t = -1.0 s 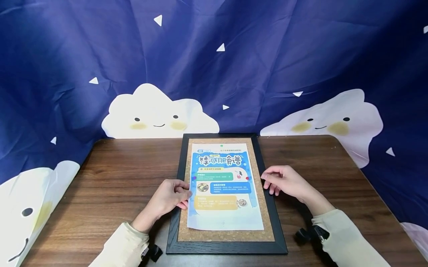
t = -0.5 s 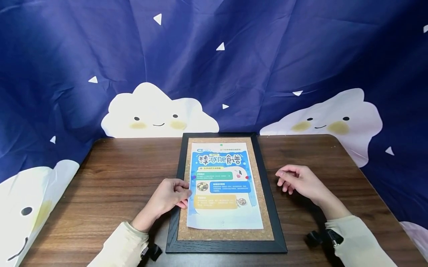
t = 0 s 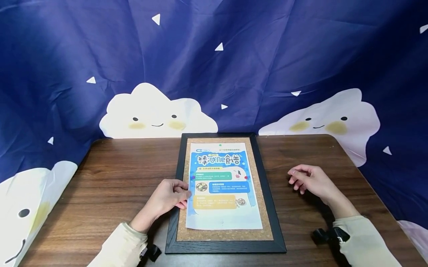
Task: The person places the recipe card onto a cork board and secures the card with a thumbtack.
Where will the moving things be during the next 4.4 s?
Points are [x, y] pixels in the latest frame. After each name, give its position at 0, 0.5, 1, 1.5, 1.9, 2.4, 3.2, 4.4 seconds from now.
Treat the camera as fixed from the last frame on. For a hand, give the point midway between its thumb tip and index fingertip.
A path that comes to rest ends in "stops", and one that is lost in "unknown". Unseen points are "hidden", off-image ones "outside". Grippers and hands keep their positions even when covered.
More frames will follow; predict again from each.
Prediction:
small blue thumbtack: hidden [294, 176] [293, 177] [292, 178] [290, 181] [283, 181] [264, 188] [236, 202]
right hand: [294, 172] [298, 174] [297, 176] [297, 177] [295, 180] [289, 181] [270, 188] [241, 206]

